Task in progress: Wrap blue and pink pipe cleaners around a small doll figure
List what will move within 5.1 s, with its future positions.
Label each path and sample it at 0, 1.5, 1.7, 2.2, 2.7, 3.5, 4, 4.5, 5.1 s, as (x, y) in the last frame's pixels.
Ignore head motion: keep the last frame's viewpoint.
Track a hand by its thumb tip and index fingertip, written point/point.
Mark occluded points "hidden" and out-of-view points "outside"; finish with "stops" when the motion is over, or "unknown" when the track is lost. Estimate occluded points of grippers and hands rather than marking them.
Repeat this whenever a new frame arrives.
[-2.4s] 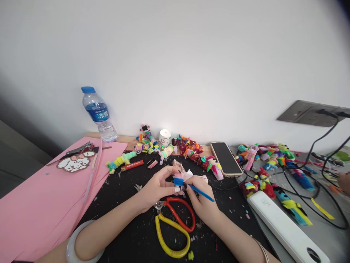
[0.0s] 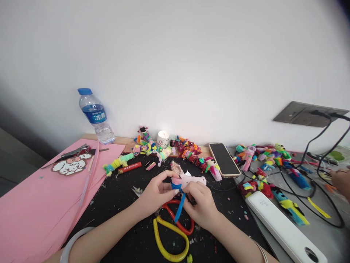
small pink doll wrapped with blue pipe cleaner: (177, 185) (164, 164) (163, 164) (166, 166) (166, 166) (166, 166) (164, 163) (164, 165) (175, 183)
pale pink hot glue gun: (185, 178) (181, 179) (184, 179) (193, 180) (192, 181) (194, 179) (191, 176) (181, 179) (184, 177)
left hand: (179, 191)/(179, 180) (164, 168)/(163, 155) (162, 166)/(162, 155) (166, 171)/(166, 158) (167, 172)/(167, 158) (166, 171)/(166, 158) (164, 168)/(163, 156) (166, 170)/(164, 158) (174, 187)/(180, 178)
right hand: (186, 195)/(184, 198) (190, 188)/(185, 174) (190, 185)/(187, 175) (186, 183)/(189, 184) (187, 183)/(191, 186) (189, 182)/(194, 186) (189, 181)/(188, 179) (192, 186)/(187, 170) (179, 199)/(178, 198)

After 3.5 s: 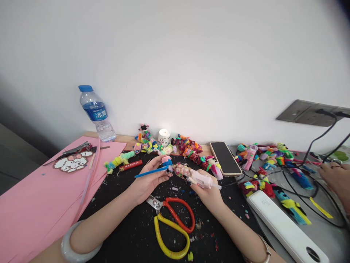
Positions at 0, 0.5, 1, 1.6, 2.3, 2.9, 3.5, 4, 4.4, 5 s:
small pink doll wrapped with blue pipe cleaner: (167, 164) (165, 161) (165, 163) (176, 181) stops
pale pink hot glue gun: (195, 177) (192, 174) (182, 177) (185, 174) stops
left hand: (167, 169)/(167, 156) (165, 166)/(164, 153) (167, 168)/(165, 156) (175, 185)/(181, 176) (176, 188)/(179, 174) (175, 187)/(179, 174) (176, 184)/(181, 171) (180, 191)/(180, 173) stops
right hand: (190, 180)/(195, 184) (190, 179)/(189, 177) (193, 184)/(188, 168) (180, 197)/(179, 196) (192, 189)/(190, 189) (190, 187)/(190, 193) (190, 186)/(188, 191) (189, 187)/(186, 191) (188, 186)/(185, 188) (189, 185)/(185, 187)

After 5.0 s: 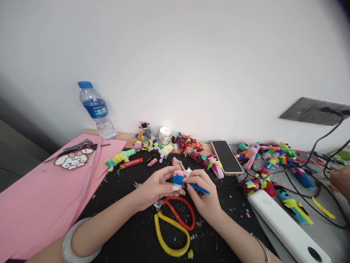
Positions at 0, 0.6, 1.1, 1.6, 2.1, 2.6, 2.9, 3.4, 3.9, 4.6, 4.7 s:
small pink doll wrapped with blue pipe cleaner: (178, 180) (178, 181) (179, 182) (179, 181) (179, 179) (179, 180) (179, 179) (179, 179) (178, 178) (170, 167) (170, 166)
left hand: (181, 188)/(183, 170) (179, 191)/(182, 172) (179, 194)/(183, 172) (179, 190)/(183, 169) (179, 188)/(182, 169) (180, 188)/(182, 169) (180, 186)/(182, 169) (180, 185)/(182, 170) (178, 185)/(181, 171) (171, 170)/(171, 158) (170, 169)/(171, 157)
right hand: (189, 184)/(186, 185) (186, 185)/(183, 187) (185, 186)/(182, 181) (186, 183)/(184, 181) (186, 182)/(184, 181) (187, 182)/(184, 181) (188, 181)/(187, 179) (189, 182)/(187, 184) (188, 188)/(185, 190) (197, 184)/(188, 168) (195, 184)/(189, 168)

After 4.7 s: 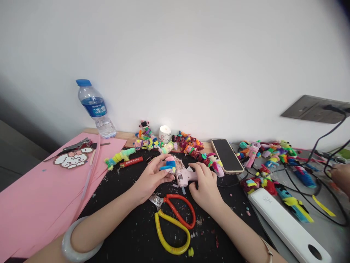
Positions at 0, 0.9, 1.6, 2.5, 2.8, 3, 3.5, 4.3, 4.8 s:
small pink doll wrapped with blue pipe cleaner: (171, 165) (167, 160) (167, 160) (167, 159) (166, 159) (166, 159) (166, 158) (164, 157) (176, 172)
pale pink hot glue gun: (183, 175) (194, 174) (192, 174) (194, 173) (194, 173) (194, 173) (194, 173) (184, 172) (187, 173)
left hand: (171, 168)/(171, 156) (167, 164)/(167, 153) (167, 164)/(167, 152) (166, 164)/(165, 150) (166, 164)/(166, 150) (165, 163)/(164, 149) (165, 162)/(164, 149) (163, 160)/(162, 150) (175, 177)/(176, 165)
right hand: (196, 182)/(189, 166) (189, 178)/(189, 177) (189, 179)/(190, 180) (189, 178)/(190, 178) (190, 178)/(190, 177) (190, 178)/(190, 176) (191, 178)/(190, 176) (192, 180)/(189, 166) (184, 195)/(179, 179)

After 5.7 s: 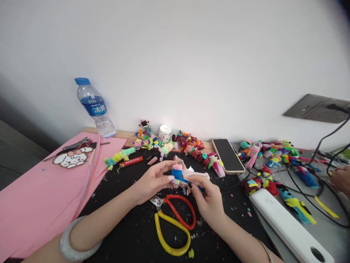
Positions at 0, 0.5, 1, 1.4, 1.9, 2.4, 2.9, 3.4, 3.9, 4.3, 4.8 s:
small pink doll wrapped with blue pipe cleaner: (177, 174) (179, 177) (179, 176) (177, 178) (178, 178) (178, 177) (177, 176) (178, 179) (180, 183) (182, 186) (183, 179)
left hand: (175, 177)/(179, 164) (175, 181)/(179, 166) (174, 179)/(179, 165) (180, 188)/(181, 167) (181, 187)/(182, 168) (180, 185)/(182, 167) (179, 185)/(178, 167) (178, 189)/(180, 169) (178, 195)/(182, 172) (180, 200)/(185, 176) (181, 188)/(185, 171)
right hand: (193, 184)/(187, 181) (190, 182)/(189, 189) (190, 181)/(189, 189) (188, 182)/(188, 190) (188, 182)/(188, 189) (188, 182)/(189, 189) (186, 183)/(187, 190) (183, 186)/(185, 193) (183, 191)/(180, 182) (184, 195)/(180, 192) (187, 186)/(182, 179)

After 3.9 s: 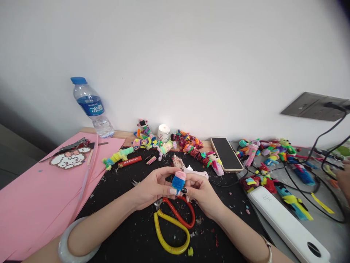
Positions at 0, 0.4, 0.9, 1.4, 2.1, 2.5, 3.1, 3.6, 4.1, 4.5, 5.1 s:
small pink doll wrapped with blue pipe cleaner: (179, 182) (180, 185) (182, 178) (181, 177) (180, 179) (176, 173) (173, 168) (168, 160) stops
pale pink hot glue gun: (186, 170) (186, 170) (186, 170) (186, 170) (186, 170) (186, 170) (186, 170) (183, 173) (196, 174) (195, 173) (198, 170)
left hand: (177, 194)/(181, 172) (179, 199)/(184, 175) (179, 187)/(184, 170) (179, 185)/(184, 167) (177, 187)/(181, 172) (174, 180)/(176, 166) (174, 174)/(173, 162) (168, 165)/(166, 152) (166, 161)/(164, 150) stops
right hand: (182, 190)/(179, 181) (183, 193)/(179, 190) (185, 185)/(181, 178) (184, 185)/(180, 177) (182, 187)/(179, 178) (187, 179)/(189, 186) (196, 181)/(189, 175) (193, 180)/(188, 167) (189, 177)/(193, 179) (189, 177)/(193, 180) (192, 176)/(192, 174)

